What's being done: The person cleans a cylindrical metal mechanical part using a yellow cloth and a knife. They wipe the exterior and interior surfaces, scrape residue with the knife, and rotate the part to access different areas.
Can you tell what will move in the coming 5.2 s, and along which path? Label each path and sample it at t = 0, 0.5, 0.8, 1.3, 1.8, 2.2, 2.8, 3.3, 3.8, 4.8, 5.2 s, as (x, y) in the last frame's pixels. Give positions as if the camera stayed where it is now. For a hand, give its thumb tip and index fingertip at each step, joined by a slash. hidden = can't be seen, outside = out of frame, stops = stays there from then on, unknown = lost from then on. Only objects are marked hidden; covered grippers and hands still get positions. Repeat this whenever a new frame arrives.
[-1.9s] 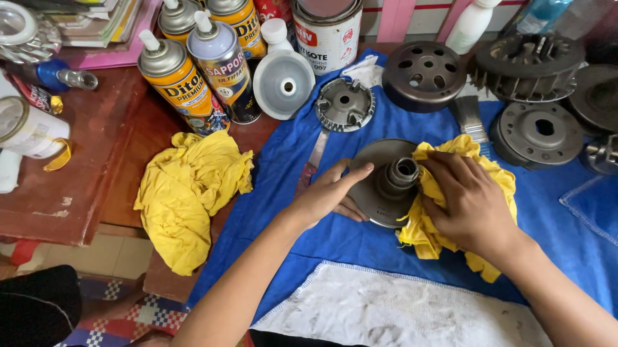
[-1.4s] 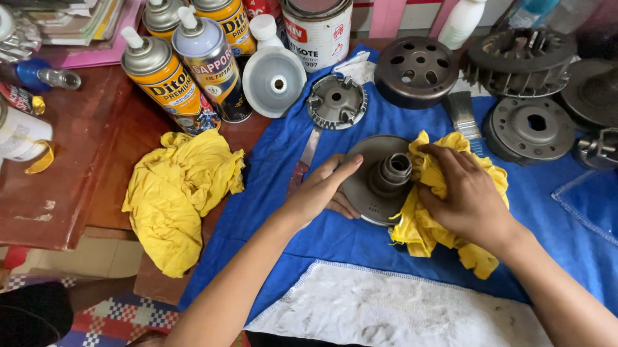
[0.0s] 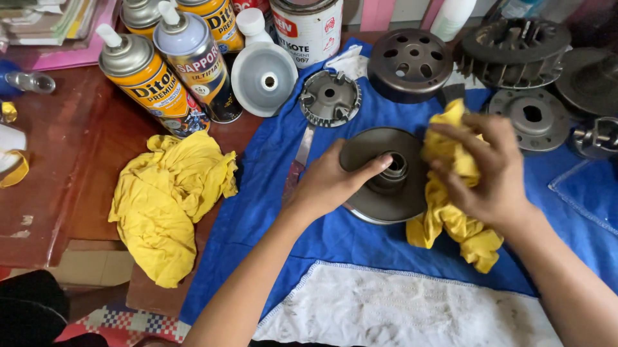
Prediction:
yellow cloth: (452, 191) (447, 182) (449, 184) (456, 183) (451, 183) (453, 199) (451, 188) (441, 195) (452, 190) (450, 179) (458, 179)
left hand: (385, 165)/(363, 159) (358, 144)/(368, 147) (355, 140)/(367, 142) (351, 138)/(367, 145) (351, 135)/(368, 144) (351, 136)/(373, 158) (348, 139)/(366, 150) (348, 138)/(368, 156) (331, 124)/(371, 147) (321, 114)/(357, 139) (322, 120)/(374, 143)
right hand: (436, 163)/(441, 123) (395, 227)/(388, 192) (386, 234)/(381, 196) (412, 209)/(408, 177) (398, 229)/(387, 195) (424, 188)/(423, 154) (393, 227)/(394, 197) (418, 182)/(422, 146) (432, 163)/(399, 132) (368, 168)/(372, 147) (428, 179)/(425, 154)

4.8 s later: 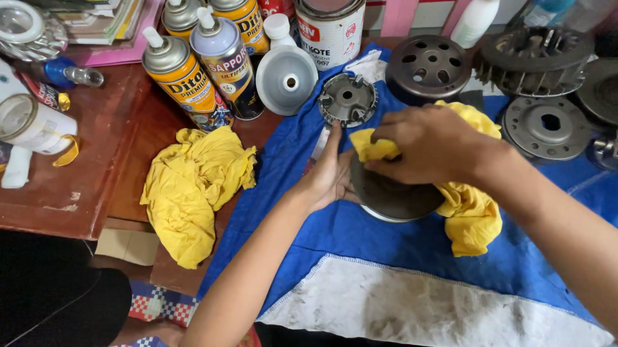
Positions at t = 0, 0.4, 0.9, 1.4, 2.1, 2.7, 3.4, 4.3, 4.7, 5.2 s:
yellow cloth: (462, 183) (470, 184) (458, 193) (450, 207) (468, 210) (460, 202) (443, 187) (470, 187) (462, 213) (450, 208)
left hand: (338, 117)/(373, 143) (339, 123)/(389, 147) (341, 123)/(390, 147) (339, 131)/(369, 152) (341, 125)/(386, 152) (342, 126)/(386, 149) (343, 121)/(374, 151) (342, 124)/(384, 150) (346, 126)/(392, 156) (346, 123)/(381, 150)
right hand: (381, 169)/(386, 150) (440, 182)/(439, 158) (400, 222)/(391, 194) (370, 178)/(355, 150) (444, 230)/(417, 191) (441, 163)/(420, 132) (373, 175)/(362, 174) (428, 174)/(437, 168) (384, 218)/(391, 191) (376, 212)/(371, 191)

